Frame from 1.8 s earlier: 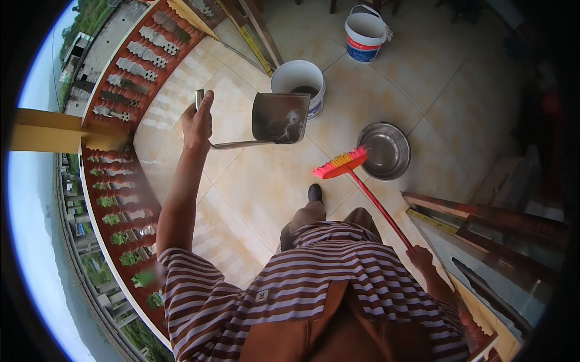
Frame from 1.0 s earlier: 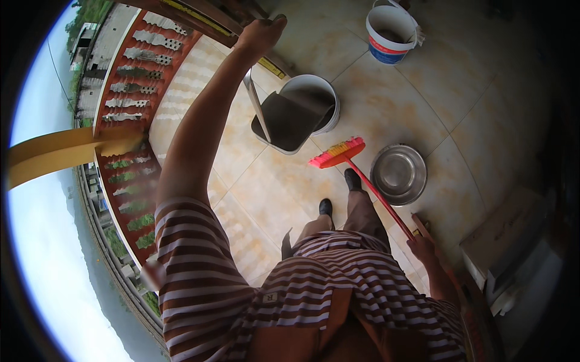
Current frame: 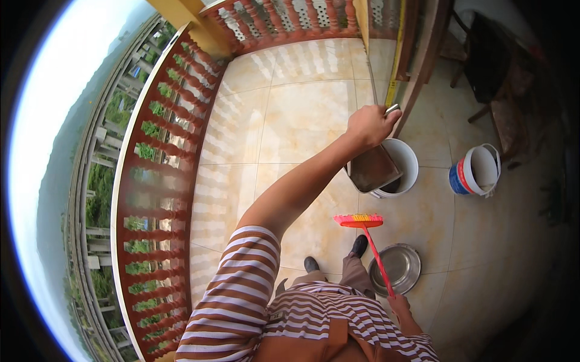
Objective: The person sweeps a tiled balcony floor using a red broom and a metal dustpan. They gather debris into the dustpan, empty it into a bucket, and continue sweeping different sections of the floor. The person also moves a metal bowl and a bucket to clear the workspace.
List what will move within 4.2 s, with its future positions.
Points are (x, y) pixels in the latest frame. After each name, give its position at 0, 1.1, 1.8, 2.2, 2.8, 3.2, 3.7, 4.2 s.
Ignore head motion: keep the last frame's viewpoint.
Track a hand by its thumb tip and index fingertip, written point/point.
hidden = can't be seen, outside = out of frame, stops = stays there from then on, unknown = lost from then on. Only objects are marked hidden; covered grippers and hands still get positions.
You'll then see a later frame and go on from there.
red broom: (372, 244) (312, 152) (305, 111) (315, 89) (327, 49) (332, 34) (334, 9) (341, 1)
long-handled metal dustpan: (372, 168) (228, 240) hidden hidden hidden hidden hidden hidden
left hand: (398, 115)/(381, 125) (226, 257)/(227, 261) (166, 49)/(163, 42) unknown
right hand: (388, 298)/(391, 303) (334, 178)/(339, 183) (308, 134)/(310, 140) (314, 107)/(315, 112) (323, 63)/(323, 66) (330, 37)/(330, 37) (332, 25)/(337, 25) (336, 13)/(336, 14)

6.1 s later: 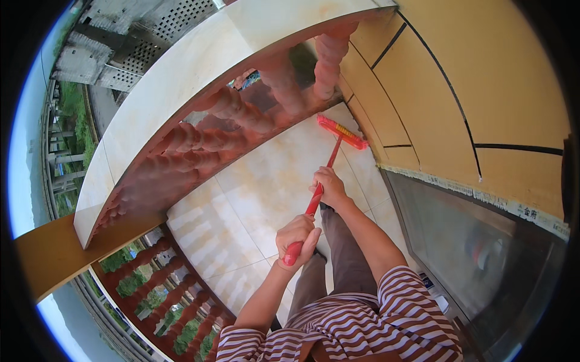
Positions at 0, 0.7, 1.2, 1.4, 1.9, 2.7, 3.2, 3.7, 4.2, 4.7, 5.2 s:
red broom: (331, 161) (340, 235) (294, 269) (317, 255) (250, 283) (205, 217) (178, 236) (197, 305) (162, 248) (132, 261) (132, 268)
left hand: (319, 227)/(307, 240) (340, 313)/(325, 318) (319, 322)/(310, 333) (346, 327)/(333, 335) (261, 325)/(255, 334) (188, 271)/(187, 282) (173, 303)/(179, 308) (192, 320)/(196, 330) (155, 285)/(159, 293) (126, 289)/(130, 295) (128, 295)/(132, 300)
right hand: (313, 187)/(318, 185) (330, 244)/(333, 244) (292, 276)/(293, 276) (318, 263)/(317, 263) (259, 293)/(260, 290) (223, 241)/(221, 236) (211, 250)/(211, 248) (222, 309)/(221, 307) (186, 248)/(187, 245) (154, 263)/(154, 261) (155, 272)/(154, 269)

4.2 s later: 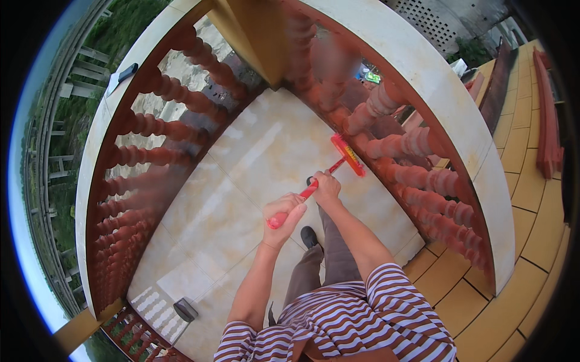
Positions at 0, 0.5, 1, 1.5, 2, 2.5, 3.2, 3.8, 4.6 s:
red broom: (332, 170) (270, 98) (241, 88) (229, 106) (180, 194) (211, 223) (232, 209) (211, 200) (189, 197)
left hand: (305, 205)/(294, 216) (245, 124)/(237, 140) (203, 109)/(201, 125) (201, 134)/(198, 150) (188, 206)/(180, 222) (199, 259)/(194, 271) (270, 237)/(261, 222) (291, 275)/(294, 275) (292, 276)/(295, 276)
right hand: (313, 181)/(316, 180) (262, 128)/(264, 125) (237, 123)/(239, 119) (235, 140)/(237, 135) (199, 214)/(200, 212) (234, 238)/(233, 235) (307, 192)/(308, 190) (258, 156)/(252, 156) (221, 152)/(218, 154)

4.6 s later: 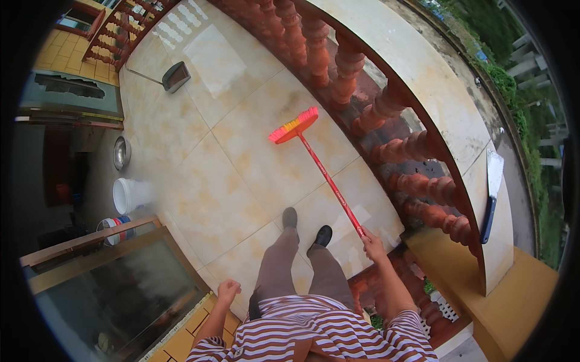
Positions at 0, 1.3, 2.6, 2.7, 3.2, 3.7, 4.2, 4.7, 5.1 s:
red broom: (322, 167) (256, 69) (225, 91) (221, 83) (198, 23) (212, 34) (194, 38) (173, 28) (187, 53)
long-handled metal dustpan: (175, 77) (175, 77) (175, 77) (175, 77) (175, 77) (175, 77) (176, 77) (165, 81) (167, 111)
left hand: (239, 284)/(239, 286) (232, 235)/(234, 237) (179, 197)/(180, 199) (179, 184)/(181, 186) (154, 135)/(156, 137) (148, 96)/(147, 98) (139, 68)/(138, 70) (129, 80)/(127, 86) (126, 111)/(127, 118)
right hand: (363, 236)/(362, 226) (274, 90)/(275, 85) (250, 119)/(254, 112) (241, 106)/(246, 100) (209, 32)/(212, 31) (222, 39)/(227, 39) (199, 39)/(204, 37) (184, 27)/(187, 27) (202, 32)/(203, 33)

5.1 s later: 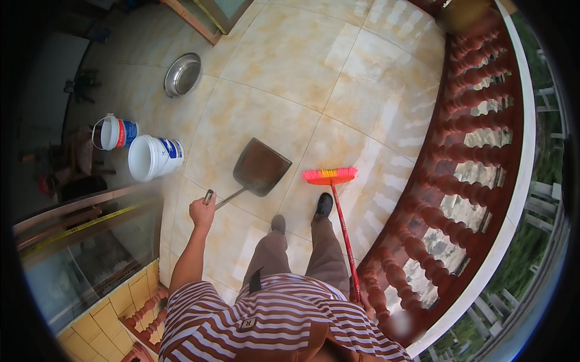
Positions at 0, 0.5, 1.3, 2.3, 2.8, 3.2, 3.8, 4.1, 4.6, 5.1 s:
red broom: (343, 224) (323, 149) (360, 88) (293, 63) (242, 64) (253, 60) (262, 75) (252, 78) (207, 78) (194, 70)
long-handled metal dustpan: (261, 167) (245, 213) (283, 145) (323, 125) stops
large metal bowl: (183, 75) (183, 75) (183, 75) (183, 75) (183, 75) (183, 75) (182, 76) (170, 72) (155, 54) (168, 48)
left hand: (215, 194)/(209, 207) (206, 236)/(202, 246) (276, 163)/(265, 176) (256, 129)/(255, 134) (186, 106)/(189, 111) (189, 99)/(191, 104) (190, 107)/(190, 107) (175, 105)/(174, 106) (155, 80)/(155, 79) (165, 75)/(167, 76)
right hand: (358, 295)/(361, 282) (319, 202)/(323, 191) (363, 149)/(367, 142) (308, 110)/(314, 104) (251, 98)/(255, 100) (255, 73)/(258, 75) (241, 100)/(244, 105) (231, 107)/(233, 110) (184, 106)/(185, 112) (152, 101)/(155, 110)

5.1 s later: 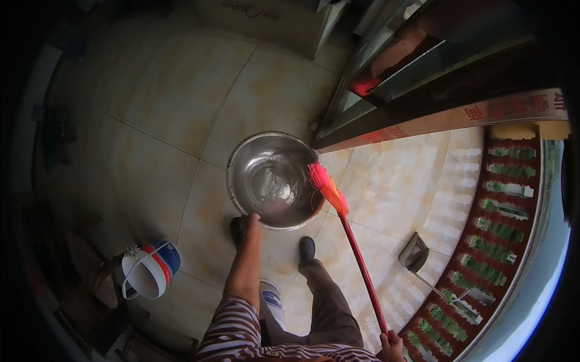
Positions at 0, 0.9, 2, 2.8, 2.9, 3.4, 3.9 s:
red broom: (356, 249) (288, 125) (254, 122) (234, 101) (219, 74) (252, 176) (171, 147)
large metal bowl: (276, 181) (159, 167) (157, 176) (140, 192) (142, 191) (136, 205) (145, 228)
left hand: (256, 214)/(251, 208) (144, 212)/(143, 208) (145, 224)/(145, 218) (141, 248)/(140, 239) (142, 249)/(141, 241) (150, 263)/(148, 254) (159, 284)/(155, 275)
right hand: (383, 335)/(382, 338) (286, 174)/(291, 161) (266, 181)/(270, 163) (262, 152)/(260, 139) (240, 110)/(239, 100) (297, 238)/(291, 217) (206, 173)/(200, 162)

